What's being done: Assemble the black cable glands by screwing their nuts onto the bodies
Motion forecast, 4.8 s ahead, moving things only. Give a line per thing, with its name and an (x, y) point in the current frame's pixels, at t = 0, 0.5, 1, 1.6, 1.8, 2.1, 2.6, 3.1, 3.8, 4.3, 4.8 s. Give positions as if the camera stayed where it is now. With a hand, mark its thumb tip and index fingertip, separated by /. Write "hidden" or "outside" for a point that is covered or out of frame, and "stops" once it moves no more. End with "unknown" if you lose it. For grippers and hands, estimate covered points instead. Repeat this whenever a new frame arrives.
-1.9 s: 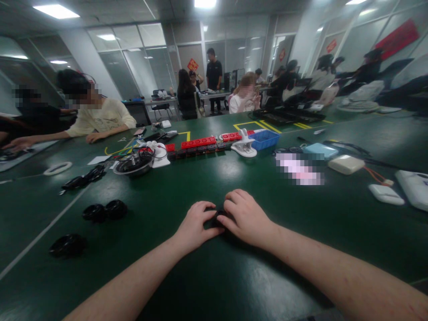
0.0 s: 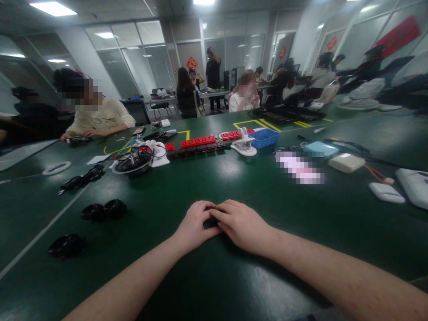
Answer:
right hand: (220, 224)/(211, 216) (221, 224)/(212, 216) (220, 224)/(213, 216) (217, 228)/(212, 225) (218, 227)/(217, 231) (219, 224)/(221, 229) (219, 219)/(225, 220) (217, 223)/(224, 211) (216, 230)/(216, 213) (220, 226)/(213, 216) (221, 224)/(213, 215)

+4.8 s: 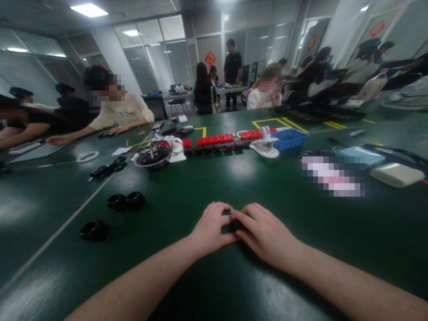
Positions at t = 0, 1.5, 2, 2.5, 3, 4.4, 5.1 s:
right hand: (242, 231)/(233, 219) (242, 230)/(232, 221) (239, 231)/(229, 223) (240, 235)/(241, 241) (240, 225)/(249, 225) (239, 231)/(235, 219) (241, 231)/(237, 222)

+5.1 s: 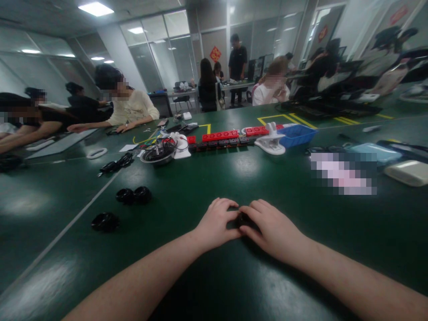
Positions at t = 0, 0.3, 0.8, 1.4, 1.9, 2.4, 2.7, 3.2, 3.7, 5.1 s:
right hand: (245, 227)/(241, 218) (245, 227)/(241, 217) (246, 227)/(240, 217) (246, 228)/(240, 216) (244, 226)/(237, 215) (241, 233)/(232, 226) (243, 232)/(244, 239) (247, 218)/(249, 227) (241, 223)/(250, 217) (243, 229)/(237, 214)

